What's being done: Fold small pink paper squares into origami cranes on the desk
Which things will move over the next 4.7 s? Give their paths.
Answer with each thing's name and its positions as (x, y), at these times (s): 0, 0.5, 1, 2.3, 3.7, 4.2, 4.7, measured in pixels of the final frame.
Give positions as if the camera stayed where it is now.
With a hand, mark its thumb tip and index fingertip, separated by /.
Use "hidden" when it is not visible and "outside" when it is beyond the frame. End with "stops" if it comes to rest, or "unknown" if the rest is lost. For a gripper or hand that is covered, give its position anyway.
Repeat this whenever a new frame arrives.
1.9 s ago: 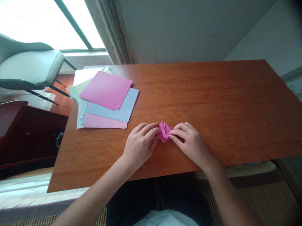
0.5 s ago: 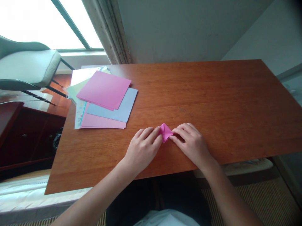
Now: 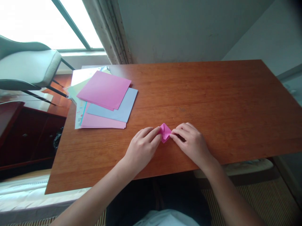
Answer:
left hand: (158, 139)/(162, 137) (159, 139)/(163, 137) (160, 139)/(164, 137) (159, 129)/(163, 129) (160, 133)/(162, 133) (160, 133)/(163, 134) (154, 132)/(156, 132)
right hand: (172, 134)/(171, 137) (170, 135)/(161, 132) (169, 136)/(162, 134) (167, 128)/(168, 132) (171, 133)/(168, 134) (165, 134)/(162, 136) (165, 132)/(161, 134)

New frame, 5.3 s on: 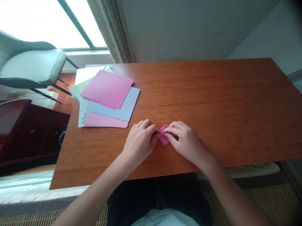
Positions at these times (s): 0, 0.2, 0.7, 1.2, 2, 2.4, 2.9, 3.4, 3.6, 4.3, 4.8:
left hand: (159, 132)/(159, 133) (162, 133)/(164, 133) (161, 130)/(163, 133) (160, 129)/(162, 131) (161, 128)/(164, 128) (160, 129)/(164, 127) (162, 131)/(165, 130) (161, 131)/(165, 129) (161, 131)/(164, 129) (157, 132)/(160, 128) (157, 139)/(164, 129)
right hand: (166, 133)/(163, 135) (167, 133)/(163, 135) (173, 133)/(172, 136) (171, 130)/(174, 134) (167, 125)/(168, 128) (168, 125)/(166, 126) (167, 126)/(164, 127) (167, 127)/(164, 128) stops

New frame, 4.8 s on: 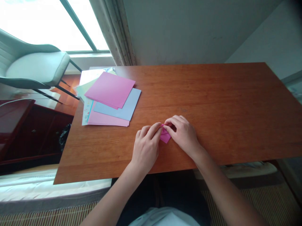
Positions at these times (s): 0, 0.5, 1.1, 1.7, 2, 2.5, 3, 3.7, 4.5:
folded pink origami paper: (165, 134) (165, 134) (166, 132) (166, 133) (165, 134) (164, 133) (164, 133) (166, 142) (165, 135)
left hand: (157, 137)/(164, 128) (160, 144)/(164, 133) (163, 149)/(164, 132) (168, 151)/(166, 134) (161, 150)/(162, 136) (159, 151)/(159, 136) (151, 151)/(155, 140) (164, 136)/(166, 130) (161, 128)/(166, 126)
right hand: (165, 126)/(166, 127) (165, 125)/(165, 128) (165, 128)/(166, 129) (172, 129)/(171, 129) (171, 129)/(171, 132) (166, 131)/(171, 132) (170, 132)/(170, 130) (175, 138)/(172, 132) (175, 138)/(168, 136)

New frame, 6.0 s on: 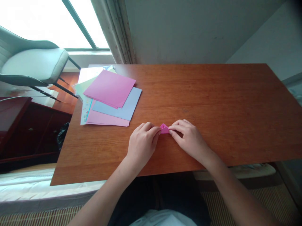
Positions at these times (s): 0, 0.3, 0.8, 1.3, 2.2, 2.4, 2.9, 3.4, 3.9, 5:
left hand: (159, 131)/(160, 133) (159, 129)/(159, 130) (159, 129)/(158, 130) (159, 129)/(162, 125) (159, 129)/(161, 124) (159, 128)/(161, 124) (158, 128)/(161, 124) (158, 130)/(160, 128) (159, 128)/(162, 129) (160, 129)/(160, 131)
right hand: (170, 131)/(167, 133) (169, 129)/(168, 132) (168, 128)/(169, 131) (168, 127)/(168, 131) (166, 127)/(167, 130) (167, 127)/(168, 131) (167, 127)/(168, 130) (165, 127)/(168, 130) (166, 125)/(168, 129) (166, 125)/(168, 129)

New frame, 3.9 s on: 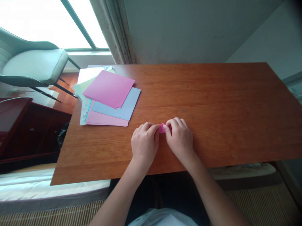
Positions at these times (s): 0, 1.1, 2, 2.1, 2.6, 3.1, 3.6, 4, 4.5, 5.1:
right hand: (165, 125)/(167, 129) (165, 125)/(167, 129) (165, 125)/(167, 129) (165, 125)/(167, 129) (165, 125)/(167, 129) (166, 125)/(167, 129) (169, 128)/(169, 129) (177, 131)/(170, 130) (167, 129)/(169, 131) (166, 130)/(170, 132)

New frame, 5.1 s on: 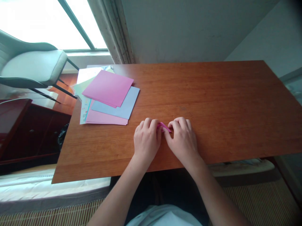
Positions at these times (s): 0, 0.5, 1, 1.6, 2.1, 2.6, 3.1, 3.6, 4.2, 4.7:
folded pink origami paper: (164, 127) (165, 127) (168, 132) (167, 133) (163, 138) (161, 126) (163, 125) (162, 126) (161, 128) (156, 131)
left hand: (159, 127)/(159, 126) (161, 128)/(161, 127) (162, 136)/(163, 137) (164, 137)/(164, 136) (162, 136)/(162, 137) (158, 128)/(157, 124) (159, 131)/(161, 121) (160, 134)/(165, 126) (161, 136)/(164, 135) (156, 133)/(160, 127)
right hand: (166, 128)/(169, 130) (171, 130)/(172, 132) (173, 135)/(172, 132) (172, 137)/(170, 134) (165, 136)/(165, 139) (162, 135)/(162, 121) (161, 131)/(160, 121) (162, 132)/(157, 122) (163, 133)/(155, 123) (165, 131)/(161, 124)

